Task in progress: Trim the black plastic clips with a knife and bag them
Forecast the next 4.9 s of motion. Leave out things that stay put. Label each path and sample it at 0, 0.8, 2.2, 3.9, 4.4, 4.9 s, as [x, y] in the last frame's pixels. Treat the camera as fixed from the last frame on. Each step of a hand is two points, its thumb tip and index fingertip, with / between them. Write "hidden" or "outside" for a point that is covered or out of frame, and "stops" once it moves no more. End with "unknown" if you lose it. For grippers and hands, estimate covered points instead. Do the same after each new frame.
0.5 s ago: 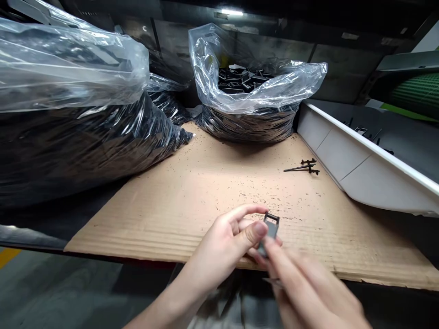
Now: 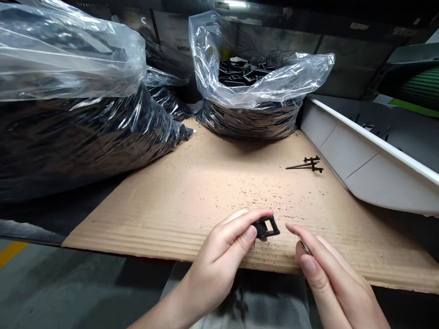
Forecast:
white-handled trimming knife: [307, 250] [312, 247] [291, 238] hidden outside [259, 199]
flat black plastic clip: [264, 228] [262, 233] [267, 245] hidden hidden hidden
black plastic sprue: hidden hidden hidden [402, 153] [402, 140] [244, 206]
chunky black plastic clip: hidden hidden hidden hidden [365, 180] [242, 226]
chunky black plastic clip: hidden hidden hidden hidden [335, 151] [233, 206]
left hand: [257, 229]/[275, 216] [256, 237]/[271, 224] [256, 252]/[280, 238] unknown
right hand: [306, 259]/[288, 227] [310, 256]/[299, 238] [276, 233]/[271, 245] [387, 155]/[380, 150] outside/[419, 132] [246, 203]/[239, 197]

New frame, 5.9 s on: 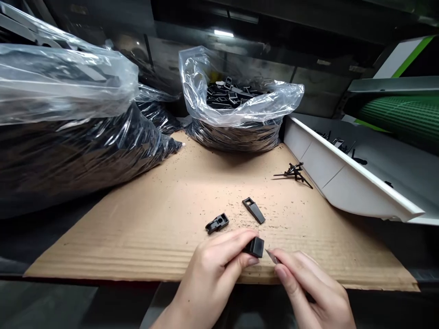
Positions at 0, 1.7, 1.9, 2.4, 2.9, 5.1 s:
white-handled trimming knife: hidden hidden [288, 250] [275, 254] [269, 253] hidden
chunky black plastic clip: [253, 247] [256, 249] [259, 259] [249, 250] [247, 251] [256, 265]
left hand: [250, 252]/[265, 240] [250, 254]/[264, 243] [253, 263]/[272, 254] [254, 255]/[255, 230] [255, 257]/[263, 243] [242, 265]/[266, 255]

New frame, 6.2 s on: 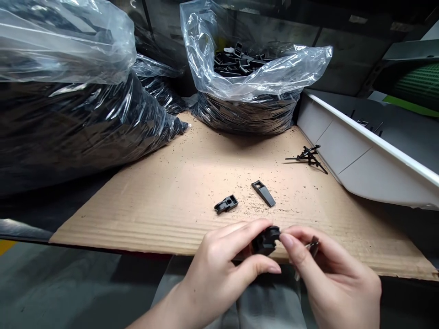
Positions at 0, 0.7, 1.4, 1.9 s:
white-handled trimming knife: [312, 249] [276, 233] [309, 234] [288, 239]
chunky black plastic clip: [265, 239] [260, 229] [266, 234] [245, 241]
left hand: [276, 257]/[277, 229] [269, 244]/[278, 225] [270, 250]/[274, 221] [251, 252]/[272, 221]
right hand: [283, 237]/[282, 238] [277, 244]/[269, 234] [283, 212]/[282, 202] [258, 232]/[253, 217]

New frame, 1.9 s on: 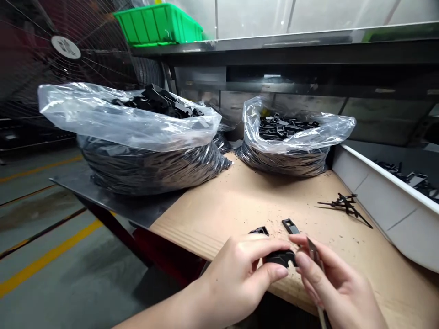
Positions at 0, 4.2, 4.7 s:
white-handled trimming knife: [317, 270] [302, 275] [303, 267]
chunky black plastic clip: [259, 232] [284, 263] [286, 264]
left hand: [284, 269]/[303, 248] [287, 264]/[299, 257] [281, 264]/[301, 253]
right hand: [291, 254]/[286, 245] [306, 285]/[295, 276] [312, 273]/[303, 282]

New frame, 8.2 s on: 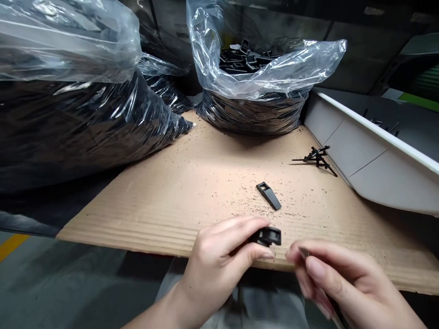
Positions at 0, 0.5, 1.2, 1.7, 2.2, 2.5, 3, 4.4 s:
white-handled trimming knife: hidden hidden [296, 246] [293, 229] [274, 228] [272, 232] [273, 230] hidden
flat black plastic clip: [268, 196] [268, 196] [261, 213] [265, 219] [258, 226] [258, 226] [259, 225] [262, 228]

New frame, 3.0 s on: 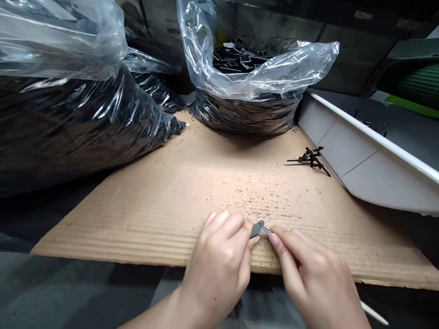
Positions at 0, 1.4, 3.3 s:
flat black plastic clip: [256, 229] [258, 231] [261, 240]
left hand: [253, 233]/[260, 234] [265, 228]/[273, 222] [260, 229]/[265, 261]

